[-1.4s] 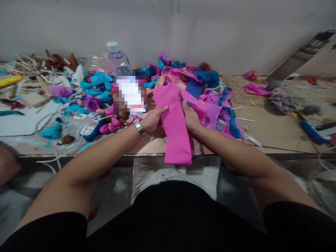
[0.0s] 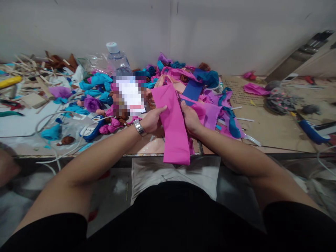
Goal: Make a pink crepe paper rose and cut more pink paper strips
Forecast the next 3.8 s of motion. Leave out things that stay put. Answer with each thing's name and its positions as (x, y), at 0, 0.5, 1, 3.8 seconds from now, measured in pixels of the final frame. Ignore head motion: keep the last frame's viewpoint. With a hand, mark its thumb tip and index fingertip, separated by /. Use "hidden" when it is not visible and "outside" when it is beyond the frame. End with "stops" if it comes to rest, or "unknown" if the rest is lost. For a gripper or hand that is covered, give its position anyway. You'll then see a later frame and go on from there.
left hand: (169, 106)/(172, 106) (162, 97)/(168, 101) (162, 98)/(168, 101) (169, 113)/(169, 115)
right hand: (181, 99)/(173, 106) (179, 99)/(180, 112) (180, 98)/(180, 112) (180, 99)/(174, 110)

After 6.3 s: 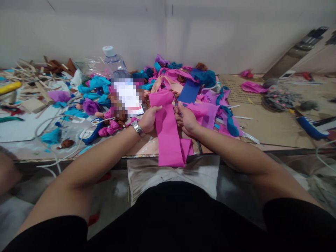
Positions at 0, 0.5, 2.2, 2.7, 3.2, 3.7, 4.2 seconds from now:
wide pink crepe paper piece: hidden (167, 129) (178, 63) (177, 74) (171, 77) stops
long pink crepe paper strip: (198, 111) (198, 111) (198, 111) (198, 111) (193, 117) (187, 111) (168, 107)

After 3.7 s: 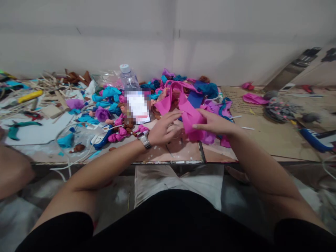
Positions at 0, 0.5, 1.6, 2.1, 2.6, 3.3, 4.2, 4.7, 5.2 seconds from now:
long pink crepe paper strip: (192, 122) (175, 117) (140, 131) (135, 131) (136, 128) (131, 129) (118, 136) (118, 134) (123, 130)
right hand: (191, 127)/(189, 114) (196, 142)/(198, 141) (181, 138)/(177, 131) (182, 141)/(175, 135) (181, 138)/(175, 130) (183, 137)/(179, 133) (175, 126)/(174, 121) (176, 131)/(172, 126) (178, 130)/(175, 125)

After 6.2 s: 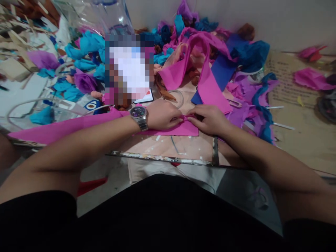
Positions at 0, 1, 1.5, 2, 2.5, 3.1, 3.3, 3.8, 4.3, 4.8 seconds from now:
long pink crepe paper strip: (108, 118) (114, 114) (115, 118) stops
left hand: (182, 120)/(174, 119) (186, 112)/(176, 113) (187, 120)/(184, 115) (185, 123)/(188, 114) (185, 122)/(189, 113) (186, 122)/(189, 113) (186, 121)/(186, 113) (187, 121)/(189, 114) (186, 121)/(191, 112) (186, 121)/(190, 112)
right hand: (189, 119)/(187, 116) (189, 114)/(195, 115) (193, 114)/(194, 113) (197, 112)/(193, 113) (196, 116)/(192, 114) (194, 116)/(192, 114) (193, 114)/(191, 111) (196, 112)/(192, 105) (197, 114)/(193, 113) (200, 110)/(194, 112)

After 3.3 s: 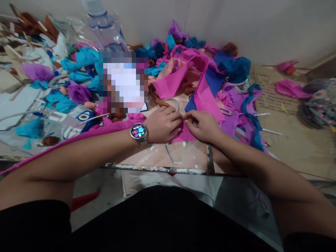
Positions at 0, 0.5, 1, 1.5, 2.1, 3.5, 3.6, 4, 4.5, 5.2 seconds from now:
right hand: (186, 122)/(185, 119) (189, 120)/(185, 113) (190, 122)/(187, 121) (193, 118)/(187, 119) (190, 121)/(186, 122) (189, 123)/(186, 123) stops

